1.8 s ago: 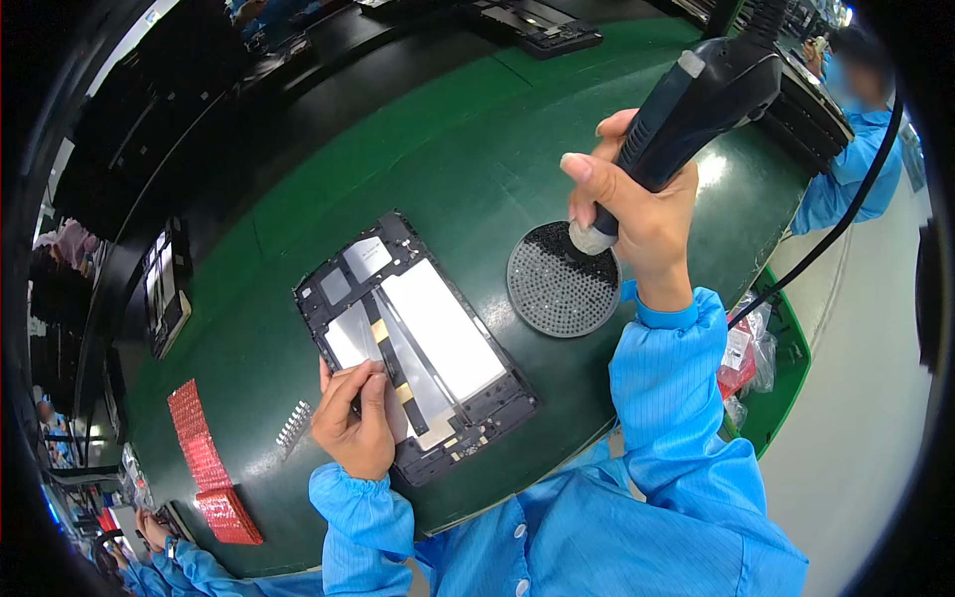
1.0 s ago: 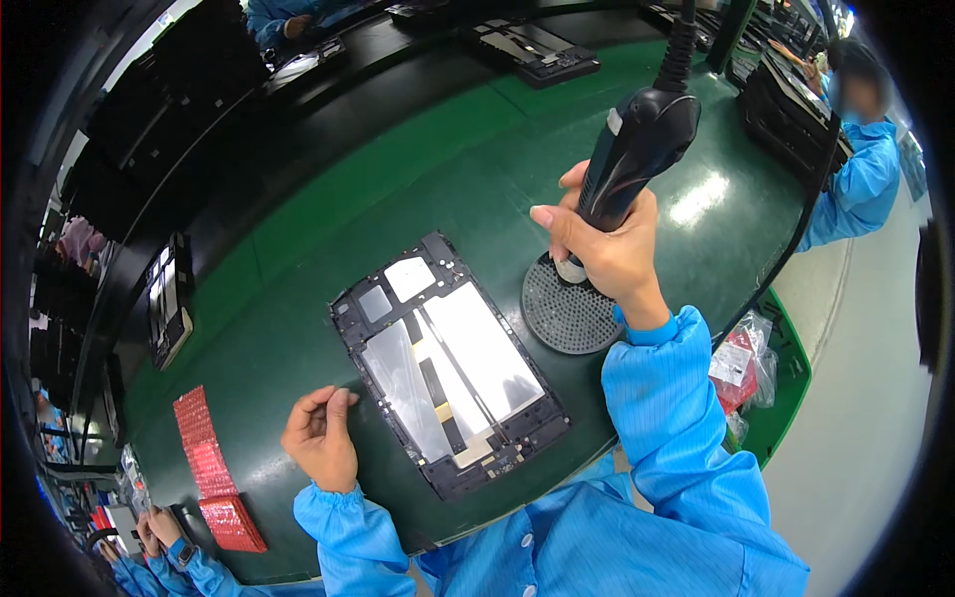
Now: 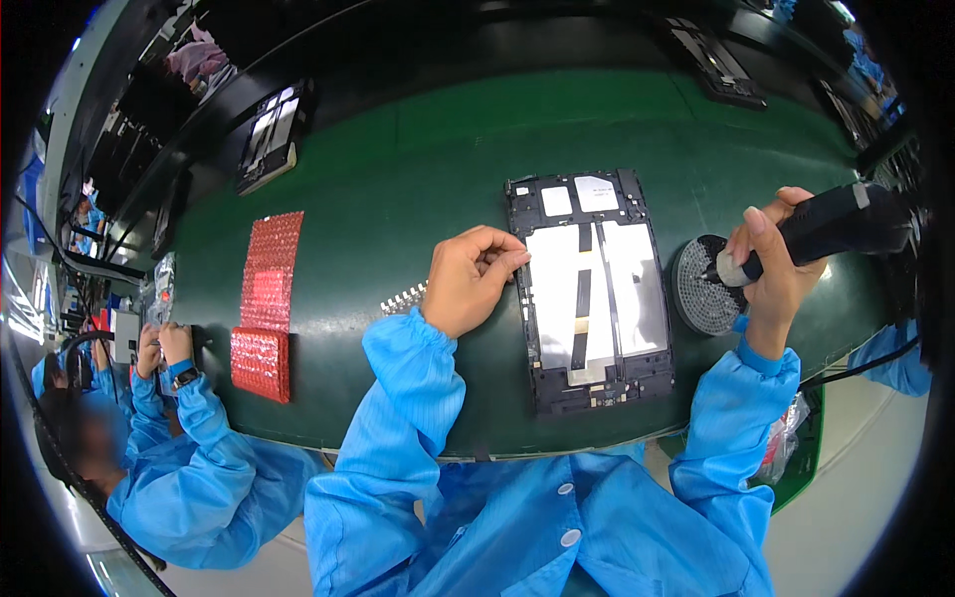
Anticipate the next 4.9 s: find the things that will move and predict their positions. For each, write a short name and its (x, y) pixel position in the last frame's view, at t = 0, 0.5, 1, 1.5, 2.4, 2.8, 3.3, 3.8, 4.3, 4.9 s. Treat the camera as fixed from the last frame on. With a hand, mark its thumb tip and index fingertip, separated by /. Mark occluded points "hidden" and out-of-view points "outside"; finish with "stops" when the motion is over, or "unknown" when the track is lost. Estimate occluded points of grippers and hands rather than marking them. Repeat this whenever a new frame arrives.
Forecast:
black electric screwdriver: (821, 228) (693, 149) (683, 127) (701, 161) (726, 142) (623, 97) (613, 105) (716, 134) (668, 127) (693, 126)
strip of small metal clips: (403, 300) (403, 300) (403, 300) (403, 300) (328, 345) (321, 389) (328, 388) (409, 284) (465, 260) (510, 281)
left hand: (521, 257)/(520, 253) (534, 241)/(524, 240) (543, 233)/(538, 234) (551, 233)/(545, 234) (321, 381)/(298, 367) (318, 422)/(306, 412) (320, 415)/(312, 411) (415, 320)/(403, 313) (494, 292)/(489, 283) (468, 249)/(463, 245)
right hand: (750, 214)/(777, 184) (554, 185)/(589, 126) (552, 159)/(584, 119) (556, 185)/(590, 144) (646, 150)/(668, 125) (524, 159)/(549, 118) (515, 164)/(539, 127) (568, 174)/(601, 109) (556, 161)/(581, 125) (559, 153)/(584, 126)

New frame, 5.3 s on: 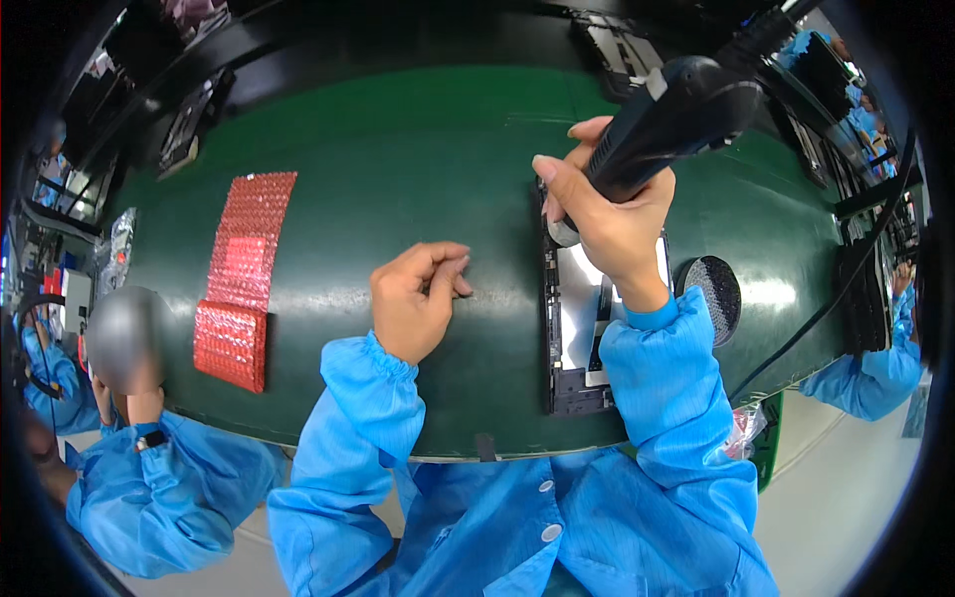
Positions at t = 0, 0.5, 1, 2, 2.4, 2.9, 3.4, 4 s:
black electric screwdriver: (657, 134) (859, 325) (684, 287) (424, 409) (429, 381) (497, 274) (497, 263) (592, 267)
opened tablet chassis: (604, 296) (715, 351) (454, 239) (279, 382) stops
opened tablet chassis: (619, 52) (619, 52) (619, 52) (413, 224) (410, 310) (414, 483) (454, 473) (469, 446)
strip of small metal clips: (404, 431) (382, 492) stops
left hand: (454, 260)/(460, 252) (675, 478)/(702, 442) (469, 297)/(455, 281) (376, 299)/(368, 258) (390, 407)/(373, 372) (421, 480)/(387, 448) (376, 389)/(363, 369) (558, 508)/(553, 483)
right hand: (544, 163)/(567, 135) (816, 300)/(838, 284) (604, 328)/(618, 299) (436, 425)/(442, 402) (443, 405)/(445, 371) (451, 330)/(461, 302) (446, 317)/(455, 280) (529, 325)/(535, 290)

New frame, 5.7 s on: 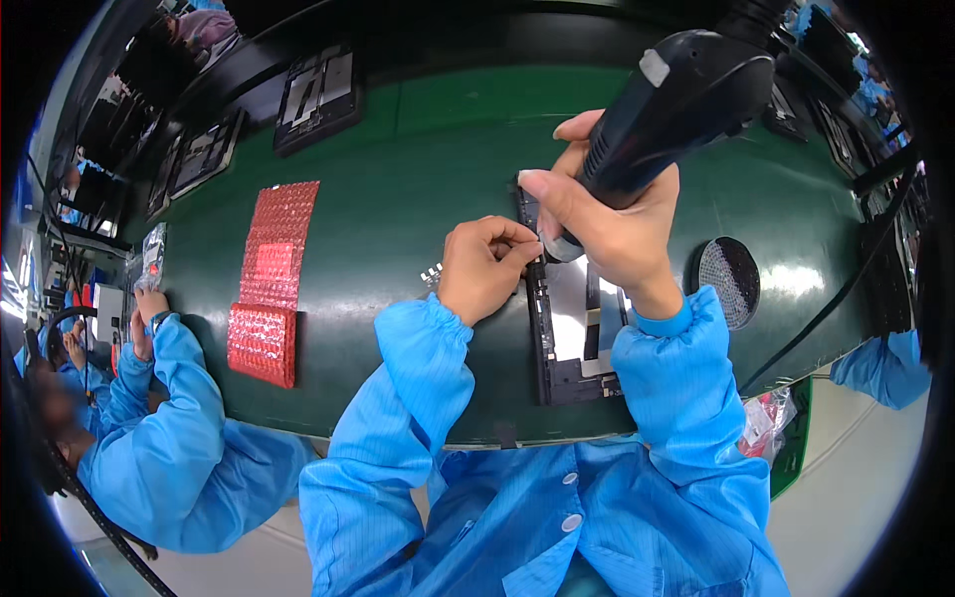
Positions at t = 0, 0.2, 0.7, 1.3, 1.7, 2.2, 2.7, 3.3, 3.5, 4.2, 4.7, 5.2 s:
black electric screwdriver: (657, 127) (626, 124) (610, 133) (793, 195) (829, 253) (809, 233) (799, 227) (650, 100) (605, 91) (595, 94) (604, 115) (768, 175)
strip of small metal clips: (433, 275) (433, 275) (433, 275) (433, 275) (447, 268) (445, 285) (451, 291) (487, 280) (461, 269) stops
left hand: (531, 248)/(527, 244) (531, 246)/(526, 241) (533, 243)/(525, 242) (429, 252)/(423, 237) (426, 290)/(410, 275) (420, 298)/(409, 287) (403, 292)/(397, 287) (480, 269)/(473, 268) (456, 244)/(454, 239) (431, 235)/(443, 219) (430, 238)/(442, 219) (586, 400)/(600, 362)
right hand: (535, 181)/(559, 131) (515, 177)/(537, 134) (500, 193)/(520, 152) (665, 212)/(708, 138) (766, 232)/(786, 217) (742, 222)/(762, 205) (732, 223)/(752, 204) (532, 169)/(552, 117) (497, 158)/(516, 118) (489, 166)/(507, 127) (489, 176)/(512, 141) (799, 182)/(731, 123)

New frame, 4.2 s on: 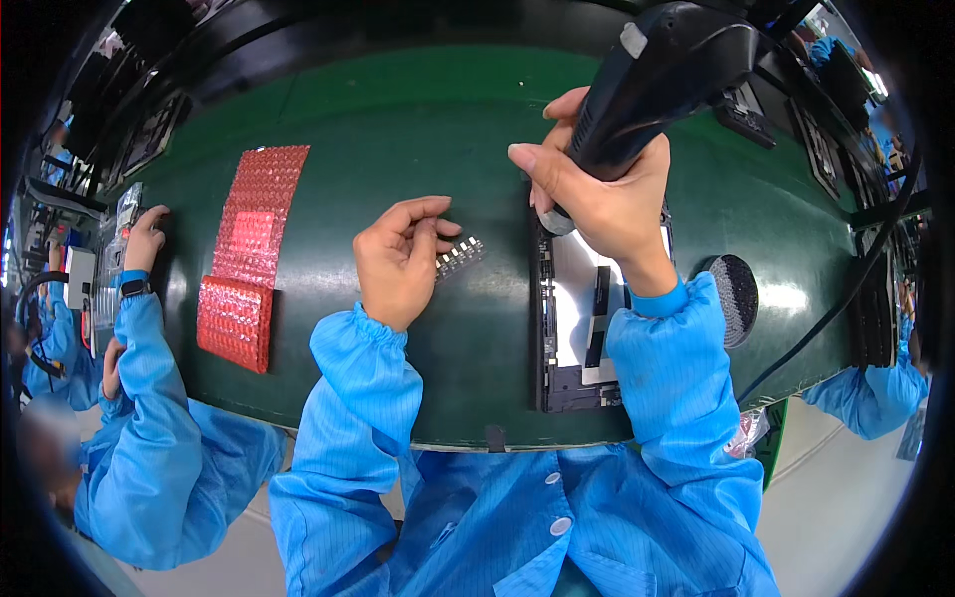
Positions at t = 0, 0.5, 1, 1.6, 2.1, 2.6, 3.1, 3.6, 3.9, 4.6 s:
black electric screwdriver: (649, 97) (654, 121) (797, 212) (731, 245) (679, 268) (669, 271) (804, 243) (833, 294) (824, 288) (817, 283)
opened tablet chassis: (600, 296) (600, 296) (600, 296) (473, 56) (371, 51) stops
opened tablet chassis: (743, 112) (743, 112) (743, 112) (743, 112) (743, 112) (726, 65) (663, 208) (628, 303) (614, 296) (632, 305)
left hand: (431, 219)/(446, 202) (430, 222)/(446, 203) (581, 409)/(603, 374) (497, 109)/(500, 83) (630, 118)/(651, 88) (656, 72)/(666, 53) (549, 291)/(589, 244) (602, 435)/(622, 378) (635, 417)/(659, 362) (583, 315)/(594, 305)
right hand: (519, 153)/(544, 114) (517, 165)/(547, 130) (826, 227)/(768, 152) (751, 268)/(696, 236) (690, 311)/(666, 267) (660, 312)/(679, 256) (759, 287)/(767, 257) (781, 275)/(798, 262) (771, 269)/(789, 256) (763, 261)/(784, 247)

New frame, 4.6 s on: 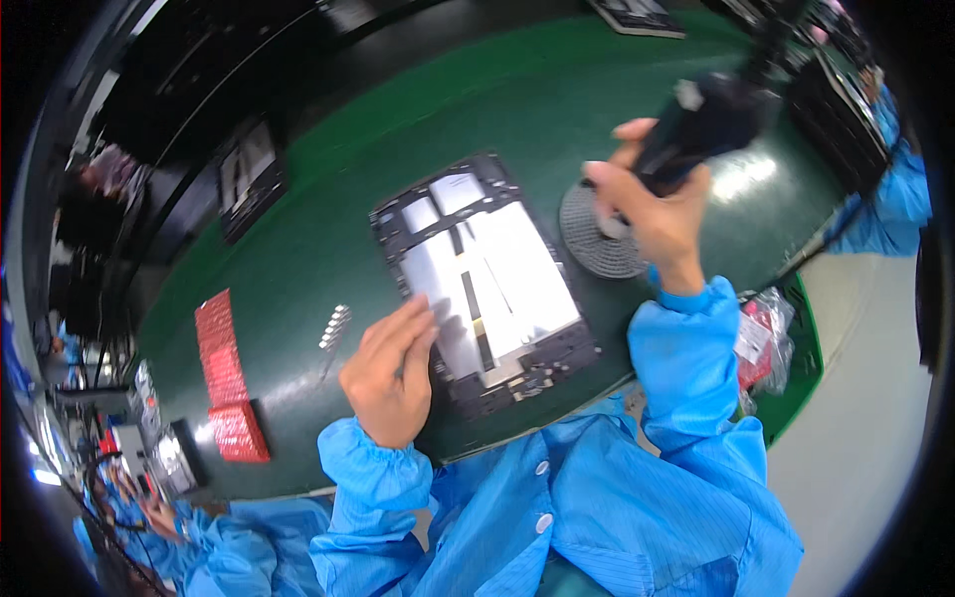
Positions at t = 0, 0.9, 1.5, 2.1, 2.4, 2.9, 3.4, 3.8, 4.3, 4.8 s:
black electric screwdriver: (694, 142) (407, 133) (386, 155) (668, 103) (731, 145) (696, 139) (686, 133) (414, 131) (402, 158) (431, 143)
left hand: (430, 325)/(431, 312) (427, 271)/(421, 272) (419, 268)/(420, 271) (419, 270)/(417, 279) (414, 270)/(411, 290) (409, 272)/(407, 289) (434, 283)/(440, 288) (442, 283)/(445, 290) stops
right hand: (599, 166)/(623, 132) (333, 239)/(340, 190) (334, 254)/(332, 212) (556, 144)/(579, 86) (635, 161)/(657, 128) (593, 169)/(615, 140) (569, 147)/(596, 74) (355, 225)/(359, 183) (357, 235)/(359, 194) (371, 205)/(374, 145)

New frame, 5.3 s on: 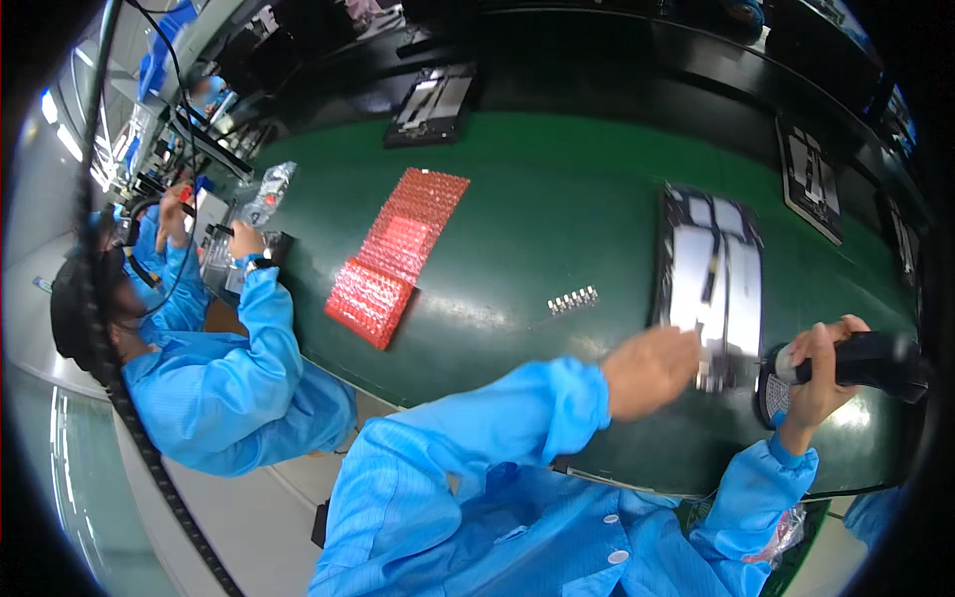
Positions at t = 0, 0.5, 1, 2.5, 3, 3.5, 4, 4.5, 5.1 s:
black electric screwdriver: (854, 361) (815, 363) (825, 366) (815, 353) (799, 337) (778, 332) (769, 303) (833, 322) (881, 369)
opened tablet chassis: (710, 287) (652, 118) (604, 109) stops
opened tablet chassis: (809, 176) (809, 176) (809, 176) (809, 176) (809, 176) (809, 176) (808, 161) (825, 306) (766, 363)
strip of small metal clips: (571, 301) (571, 301) (595, 310) hidden hidden hidden hidden (564, 302) (564, 302)
left hand: (683, 383)/(701, 361) (600, 168)/(595, 152) (573, 325)/(553, 309) (630, 299)/(635, 278) (670, 258)/(664, 253) (703, 194)/(712, 184) (710, 146)/(730, 128) (666, 329)/(698, 301) (643, 449)/(668, 423)
right hand: (824, 339)/(850, 318) (749, 349)/(779, 325) (772, 345)/(798, 326) (762, 337)/(785, 318) (748, 334)/(765, 318) (756, 333)/(776, 322) (756, 326)/(770, 310) (805, 336)/(825, 318) (837, 347)/(852, 341)

